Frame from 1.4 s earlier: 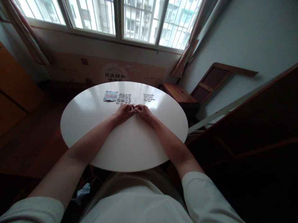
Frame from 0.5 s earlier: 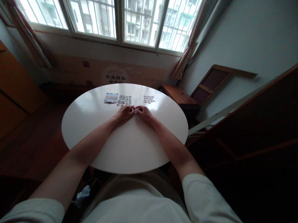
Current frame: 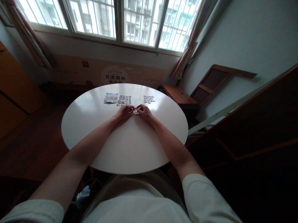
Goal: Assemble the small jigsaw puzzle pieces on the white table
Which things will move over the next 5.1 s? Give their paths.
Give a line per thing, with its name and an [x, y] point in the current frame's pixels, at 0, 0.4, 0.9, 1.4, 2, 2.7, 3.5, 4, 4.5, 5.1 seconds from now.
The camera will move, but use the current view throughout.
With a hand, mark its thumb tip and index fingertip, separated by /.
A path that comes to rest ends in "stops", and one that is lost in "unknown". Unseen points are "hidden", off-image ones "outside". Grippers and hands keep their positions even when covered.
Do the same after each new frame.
small jigsaw piece: [135, 108] [135, 108] [121, 102] [123, 105] hidden hidden hidden hidden hidden hidden
small jigsaw piece: hidden hidden hidden hidden hidden hidden [137, 109] [137, 109] [142, 105] [136, 107]
left hand: [133, 111]/[135, 111] [134, 110]/[135, 111] [121, 101]/[120, 102] [122, 103]/[123, 104] [126, 109]/[128, 109] [129, 109]/[131, 109] [129, 110]/[131, 110] [129, 110]/[130, 110] [130, 109]/[131, 110] [136, 110]/[135, 109]
right hand: [136, 110]/[136, 109] [135, 108]/[137, 109] [137, 108]/[137, 108] [137, 108]/[136, 109] [137, 109]/[136, 109] [133, 112]/[132, 109] [136, 111]/[135, 109] [139, 110]/[136, 109] [142, 107]/[140, 106] [137, 107]/[138, 106]

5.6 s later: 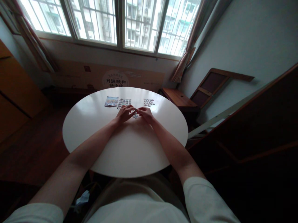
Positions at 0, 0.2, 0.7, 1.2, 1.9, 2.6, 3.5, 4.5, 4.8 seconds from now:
small jigsaw piece: [136, 110] [136, 109] [127, 102] [122, 102] [127, 109] hidden hidden hidden hidden
left hand: [136, 112]/[136, 111] [135, 112]/[136, 109] [126, 103]/[127, 102] [122, 102]/[122, 101] [130, 112]/[130, 112] [131, 112]/[133, 111] [132, 113]/[133, 113] [132, 113]/[133, 113] [133, 112]/[135, 108]
right hand: [136, 110]/[137, 111] [136, 111]/[137, 111] [136, 109]/[137, 110] [136, 110]/[137, 111] [136, 110]/[137, 111] [138, 114]/[138, 112] [141, 113]/[140, 110] [141, 115]/[139, 112] [140, 109]/[141, 108]

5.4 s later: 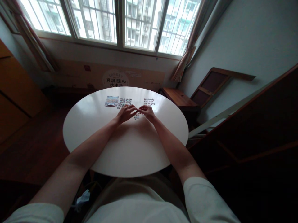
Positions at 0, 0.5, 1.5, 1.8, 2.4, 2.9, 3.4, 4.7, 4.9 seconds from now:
small jigsaw piece: [138, 110] [119, 106] [119, 109] hidden hidden hidden [118, 111] stops
small jigsaw piece: hidden hidden [140, 114] [138, 108] [136, 109] [135, 108] [136, 108] [124, 110] hidden
left hand: [137, 112]/[137, 111] [122, 108]/[120, 105] [121, 108]/[119, 107] [130, 109]/[131, 107] [138, 109]/[136, 110] [137, 108]/[135, 110] [137, 111]/[137, 111] [125, 111]/[123, 111] [128, 110]/[129, 109]

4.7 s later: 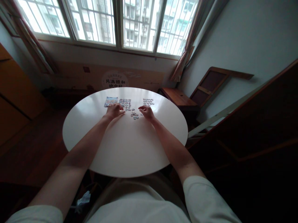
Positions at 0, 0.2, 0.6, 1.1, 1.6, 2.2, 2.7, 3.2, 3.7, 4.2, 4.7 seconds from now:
small jigsaw piece: hidden hidden [135, 114] [136, 112] [134, 108] [151, 110] [151, 108] stops
small jigsaw piece: hidden hidden hidden hidden hidden hidden hidden hidden [141, 115] [143, 113] [155, 110]
left hand: [124, 111]/[122, 111] [127, 110]/[128, 109] [131, 114]/[134, 114] [131, 113]/[131, 115] [135, 109]/[134, 109] [133, 110]/[133, 111] [133, 111]/[134, 111] [132, 110]/[133, 110] [131, 107]/[131, 108] stops
right hand: [140, 110]/[137, 110] [140, 112]/[136, 111] [136, 115]/[134, 114] [137, 114]/[135, 113] [135, 112]/[134, 110] [152, 109]/[151, 109] [152, 110]/[151, 110] [151, 108]/[151, 105] [142, 116]/[142, 114] [143, 115]/[143, 113] [158, 111]/[156, 109]

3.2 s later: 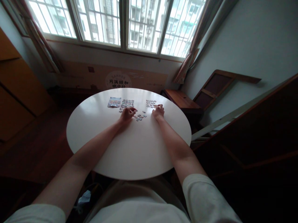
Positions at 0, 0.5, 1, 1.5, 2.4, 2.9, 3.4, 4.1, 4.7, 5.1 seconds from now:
small jigsaw piece: hidden [144, 116] [146, 115] [158, 112] [158, 110] stops
right hand: [154, 110]/[154, 106] [145, 117]/[145, 116] [146, 117]/[146, 115] [161, 113]/[159, 111] [158, 112]/[157, 111] [144, 110]/[139, 109] [145, 116]/[144, 117] [146, 118]/[145, 117] stops

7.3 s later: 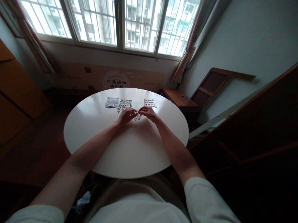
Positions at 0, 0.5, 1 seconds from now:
small jigsaw piece: [138, 112] [138, 111] [146, 109]
right hand: [138, 112]/[140, 111] [138, 112]/[139, 111] [146, 110]/[145, 110]

